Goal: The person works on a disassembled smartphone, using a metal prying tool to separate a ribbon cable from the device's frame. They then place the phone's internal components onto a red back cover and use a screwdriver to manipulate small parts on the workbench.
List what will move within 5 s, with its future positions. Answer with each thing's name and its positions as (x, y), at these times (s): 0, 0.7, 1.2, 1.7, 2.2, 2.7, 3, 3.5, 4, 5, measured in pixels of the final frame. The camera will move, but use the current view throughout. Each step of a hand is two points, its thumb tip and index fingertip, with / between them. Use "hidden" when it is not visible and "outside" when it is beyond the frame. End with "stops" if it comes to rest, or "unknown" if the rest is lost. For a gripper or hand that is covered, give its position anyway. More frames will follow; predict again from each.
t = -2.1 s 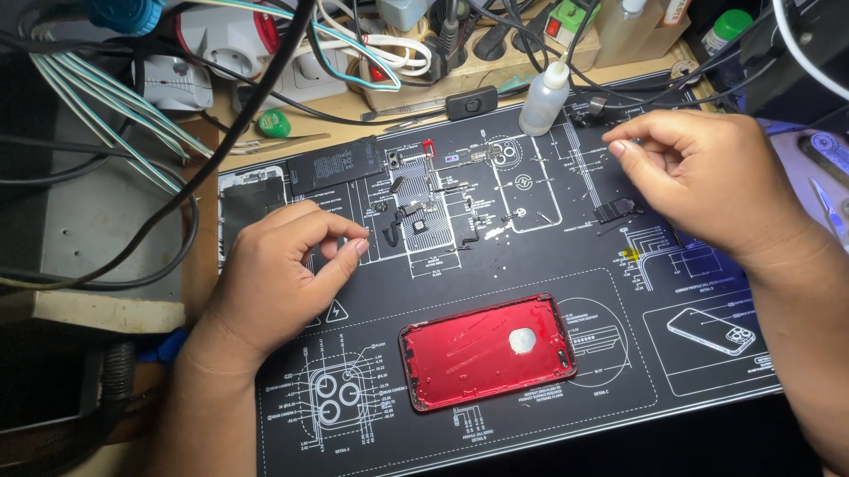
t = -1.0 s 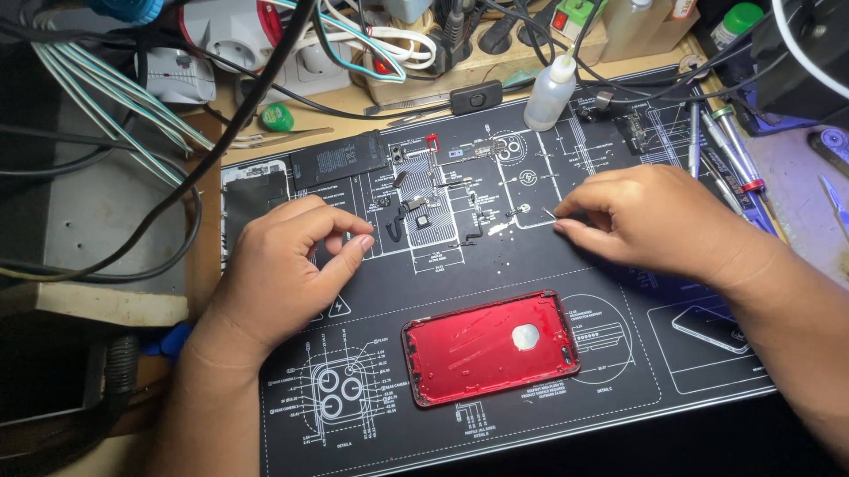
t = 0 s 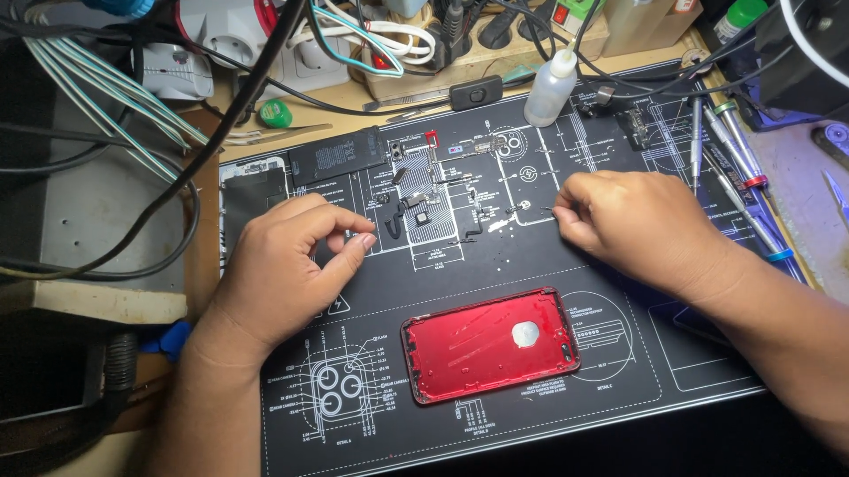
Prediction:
tiny metal phone part: (548, 208) (525, 247) (497, 296) (497, 292) (491, 288) hidden hidden hidden hidden (457, 294)
left hand: (365, 238)/(369, 235) (481, 286)/(472, 271) (491, 301)/(479, 304) (492, 300)/(482, 297) (481, 296)/(476, 281) (418, 299)/(414, 303) (419, 300)/(415, 306) (431, 298)/(435, 306) (440, 302)/(440, 307) (444, 290)/(449, 300)
right hand: (566, 212)/(580, 209) (526, 282)/(518, 266) (535, 313)/(513, 286) (519, 295)/(504, 275) (498, 297)/(504, 283) (496, 308)/(492, 287) (508, 297)/(510, 291) (515, 295)/(517, 299) (516, 293)/(512, 300) (517, 303)/(511, 299)

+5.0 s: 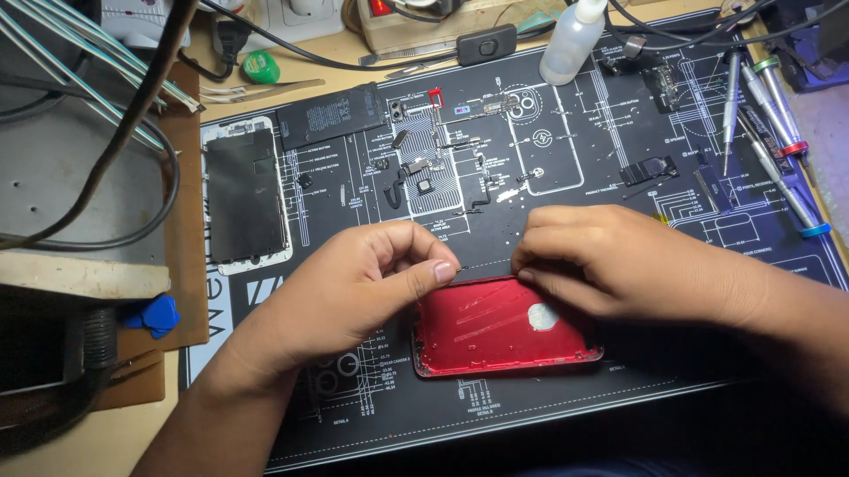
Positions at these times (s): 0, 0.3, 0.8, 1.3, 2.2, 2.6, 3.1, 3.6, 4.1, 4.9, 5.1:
left hand: (449, 265)/(453, 275) (445, 257)/(444, 259) (464, 271)/(458, 271) (442, 277)/(436, 283) (448, 288)/(435, 291) (448, 286)/(426, 298) (447, 287)/(427, 296) (442, 291)/(433, 292) stops
right hand: (527, 280)/(520, 275) (526, 279)/(522, 275) (525, 283)/(520, 271) (507, 286)/(501, 270) (480, 283)/(482, 278) (466, 286)/(489, 279) (466, 272)/(486, 284) (473, 268)/(486, 281) (470, 268)/(485, 278) (464, 278)/(481, 274) (463, 280)/(480, 275)

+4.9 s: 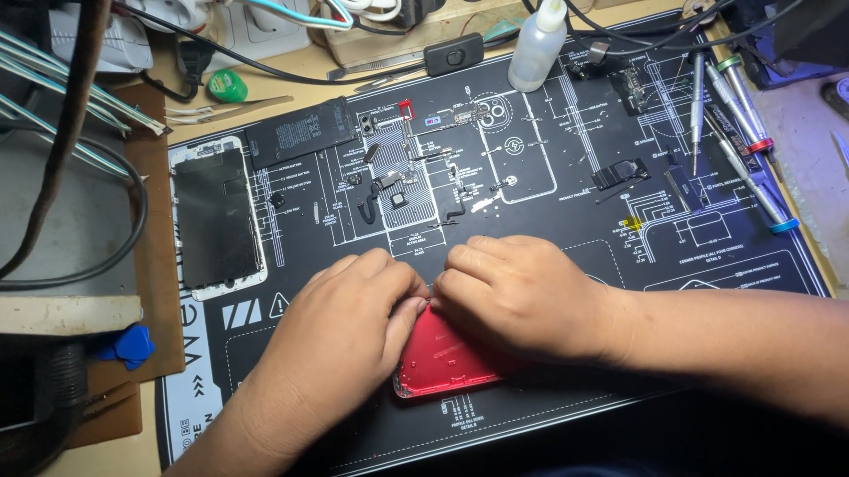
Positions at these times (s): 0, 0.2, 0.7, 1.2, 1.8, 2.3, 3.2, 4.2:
red phone back cover: (475, 343) (477, 345) (479, 344) (485, 344) (491, 339) stops
silver screwdriver with red cap: (734, 109) (734, 109) (734, 109) (734, 109) (734, 109) (734, 109) (734, 109) (760, 121)
right hand: (439, 294)/(457, 288) (437, 296)/(456, 289) (446, 290)/(460, 291) (450, 289)/(462, 291) (460, 288)/(464, 291) (730, 172)/(740, 183) (745, 113)/(770, 123) (781, 157)/(807, 187)

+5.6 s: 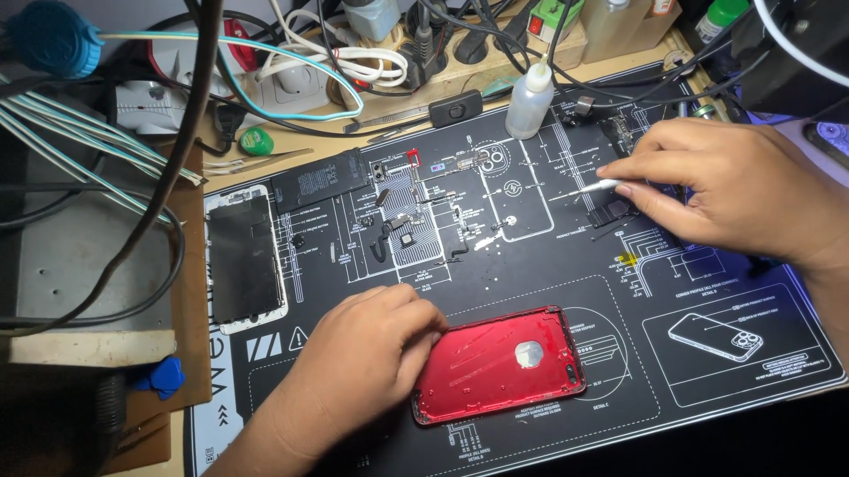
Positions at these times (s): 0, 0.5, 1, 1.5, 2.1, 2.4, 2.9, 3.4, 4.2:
silver screwdriver with red cap: (645, 180) (637, 181) (641, 178) (638, 173) (641, 182) (646, 183) (649, 203) (634, 213) (626, 219)
right hand: (627, 187)/(606, 173) (618, 186)/(590, 173) (621, 185)/(596, 170) (618, 181)/(599, 165) (614, 187)/(601, 171) (622, 187)/(607, 176) (621, 207)/(603, 200) (606, 221)/(587, 211) (599, 224)/(580, 213)

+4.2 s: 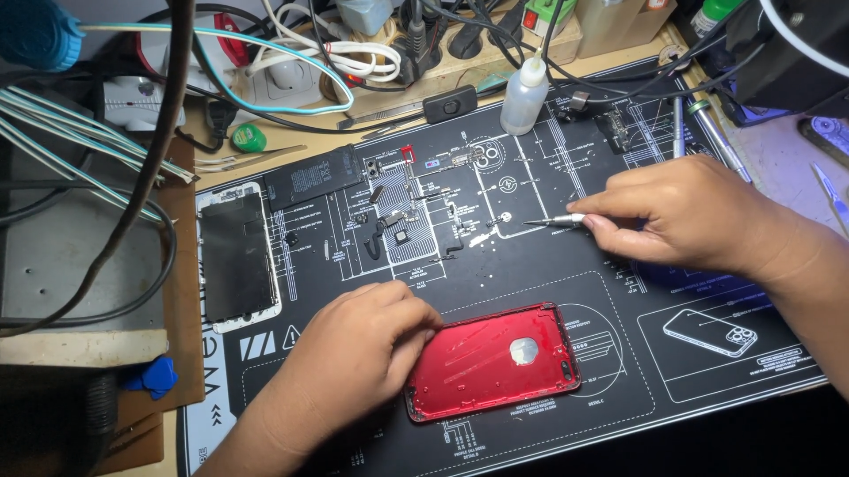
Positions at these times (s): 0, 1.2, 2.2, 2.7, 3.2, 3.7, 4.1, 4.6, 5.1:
silver screwdriver with red cap: (621, 216) (613, 239) (614, 233) (619, 225) (636, 207) (624, 232) (621, 239) (618, 233) (612, 231)
right hand: (594, 221)/(575, 209) (598, 245)/(562, 237) (595, 240)/(563, 231) (605, 234)/(580, 232) (606, 221)/(591, 211) (593, 252)/(574, 235) (592, 258)/(570, 247) (585, 251)/(566, 236) (581, 251)/(563, 232)

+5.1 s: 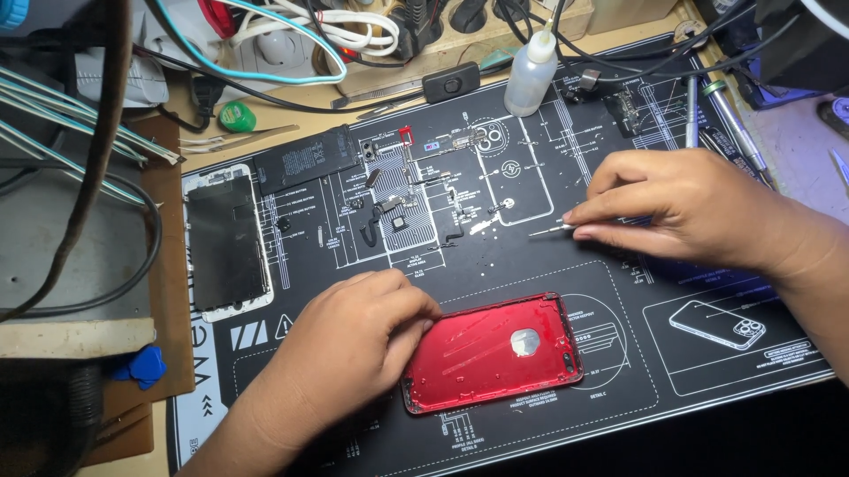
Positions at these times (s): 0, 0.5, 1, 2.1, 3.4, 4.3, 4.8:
silver screwdriver with red cap: (621, 219) (625, 215) (624, 225) (621, 232) (626, 238) (642, 218) (635, 178)
right hand: (588, 240)/(569, 219) (591, 237)/(572, 218) (590, 239)/(574, 227) (591, 252)/(570, 233) (594, 247)/(581, 241) (653, 230)/(630, 222) (637, 190)/(614, 177)

